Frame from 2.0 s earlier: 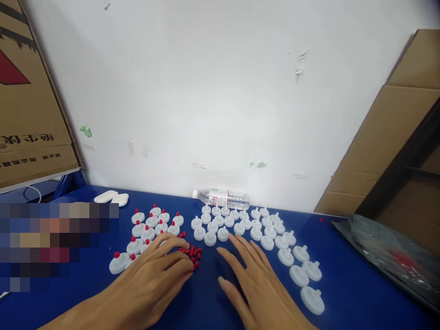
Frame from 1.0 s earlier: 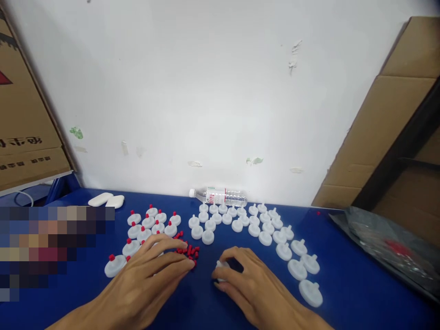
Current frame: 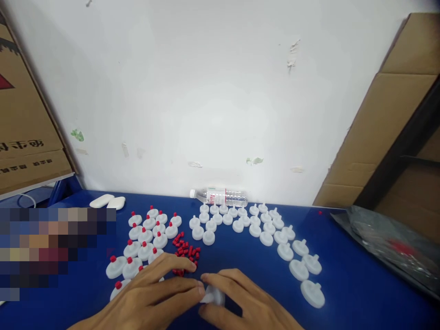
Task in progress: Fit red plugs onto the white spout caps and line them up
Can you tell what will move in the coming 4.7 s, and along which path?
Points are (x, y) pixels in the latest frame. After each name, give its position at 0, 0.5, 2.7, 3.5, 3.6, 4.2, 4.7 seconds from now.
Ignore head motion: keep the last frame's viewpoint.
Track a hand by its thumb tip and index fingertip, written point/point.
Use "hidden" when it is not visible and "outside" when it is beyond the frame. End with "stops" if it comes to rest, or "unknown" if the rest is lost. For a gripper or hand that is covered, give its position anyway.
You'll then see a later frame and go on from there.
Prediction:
white spout cap: (213, 295) (211, 296) hidden (117, 239) stops
white spout cap: (238, 225) (238, 225) (229, 238) (227, 255) (227, 260) (226, 265) (213, 292)
small red plug: hidden (199, 295) hidden (113, 233) hidden hidden hidden
left hand: (179, 293)/(205, 292) (190, 289)/(205, 284) (128, 211)/(128, 221) (165, 256)/(174, 268) (168, 256)/(172, 270) (174, 253)/(178, 264) (189, 296)/(206, 292)
right hand: (212, 318)/(202, 309) (207, 314)/(210, 319) (227, 268)/(222, 244) (227, 273)/(219, 259) (228, 275)/(218, 266) (241, 282)/(216, 275) (209, 298)/(203, 305)

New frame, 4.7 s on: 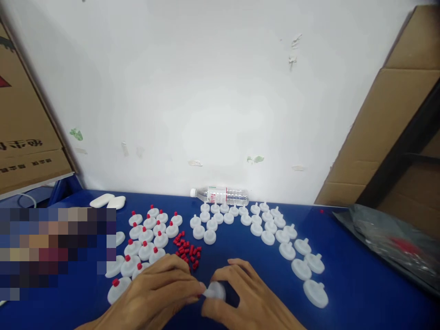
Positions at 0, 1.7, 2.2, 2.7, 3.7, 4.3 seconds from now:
white spout cap: (215, 292) hidden (118, 225) (120, 226) (123, 227) (123, 227)
white spout cap: (210, 237) (210, 237) (210, 237) (210, 237) (211, 237) (218, 257)

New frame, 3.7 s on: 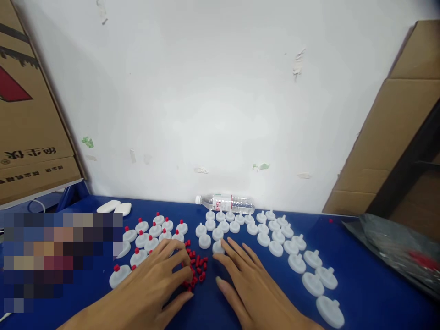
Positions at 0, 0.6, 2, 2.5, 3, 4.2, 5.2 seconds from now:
white spout cap: (124, 248) (124, 248) (124, 248) (124, 248) (124, 248) (120, 265) (122, 264)
white spout cap: (218, 247) (224, 270) (218, 318) (196, 276) hidden (125, 249) (125, 249)
small red plug: hidden hidden (205, 320) (182, 270) hidden hidden hidden
left hand: (187, 290)/(190, 291) (189, 291)/(190, 297) (195, 314)/(209, 324) (175, 269)/(189, 273) unknown
right hand: (219, 285)/(211, 260) (227, 305)/(215, 282) unknown

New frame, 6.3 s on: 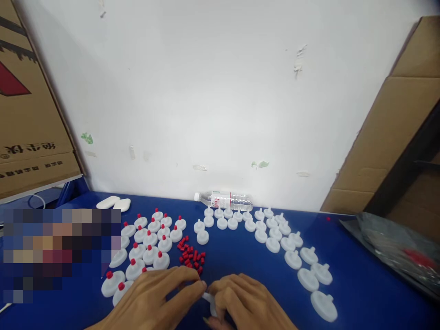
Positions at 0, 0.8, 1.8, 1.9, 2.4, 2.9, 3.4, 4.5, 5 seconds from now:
white spout cap: (212, 303) (212, 307) (215, 318) (215, 312) (184, 196) hidden hidden (182, 212) (182, 212)
white spout cap: (202, 237) (202, 237) (202, 237) (202, 237) (202, 237) (202, 237) (222, 247) (231, 258) (231, 259)
small red plug: hidden (201, 298) (203, 308) (202, 302) hidden hidden hidden (181, 207) (181, 207)
left hand: (185, 288)/(205, 288) (198, 297)/(204, 299) (198, 297)/(203, 322) (198, 295)/(206, 317) (179, 196)/(179, 201) (202, 212)/(197, 214) (220, 235)/(221, 243) (217, 241)/(216, 246) (226, 257)/(232, 259)
right hand: (208, 308)/(218, 318) (206, 315)/(216, 326) (215, 307)/(206, 311) (213, 305)/(209, 320) (206, 312)/(207, 284) (211, 294)/(209, 280) (223, 275)/(209, 259) (227, 273)/(224, 278) (230, 277)/(220, 278)

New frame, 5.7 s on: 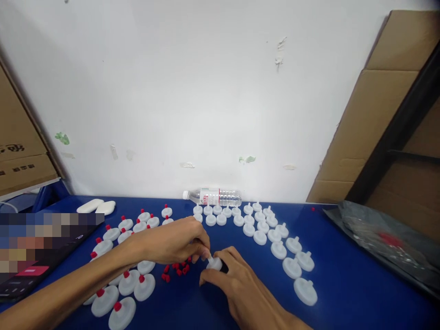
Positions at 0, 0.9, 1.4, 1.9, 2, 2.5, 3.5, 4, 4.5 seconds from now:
white spout cap: (214, 264) (211, 268) (157, 197) (156, 202) (155, 203) (153, 209) stops
white spout cap: (187, 225) (187, 225) (187, 225) (187, 225) (187, 225) (207, 248) (213, 266) stops
left hand: (205, 251)/(203, 270) (211, 260)/(206, 270) (154, 196)/(154, 198) (170, 196)/(169, 198) (184, 205)/(178, 209) (208, 239)/(204, 243) (175, 235)/(170, 239) (197, 244)/(204, 246) (206, 243)/(209, 248)
right hand: (223, 278)/(196, 284) (215, 277)/(195, 279) (207, 284)/(194, 268) (211, 283)/(197, 275) (211, 282)/(197, 274) (213, 274)/(215, 235) (213, 277)/(204, 250) (213, 279)/(208, 254) (214, 278)/(207, 253)

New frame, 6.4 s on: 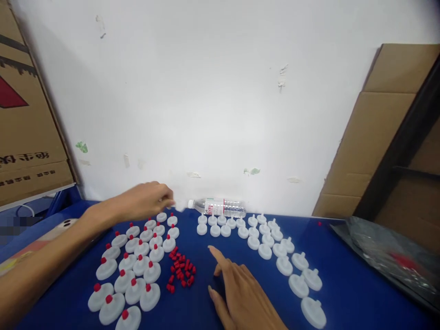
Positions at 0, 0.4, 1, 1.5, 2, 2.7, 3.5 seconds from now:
white spout cap: (169, 204) (146, 219) stops
white spout cap: (202, 229) (202, 229) (198, 235) (219, 275) (222, 282) (223, 283) (225, 285)
left hand: (173, 207)/(166, 214) (154, 210)/(153, 206) (198, 230)/(199, 232) (220, 267)/(219, 269) (194, 272)/(200, 278) (198, 268)/(201, 275) (200, 267)/(204, 269)
right hand: (218, 289)/(210, 249) (221, 288)/(206, 258) (220, 289)/(205, 268) (215, 285)/(218, 262) (219, 288)/(221, 282) (219, 288)/(225, 292) (224, 290)/(227, 297)

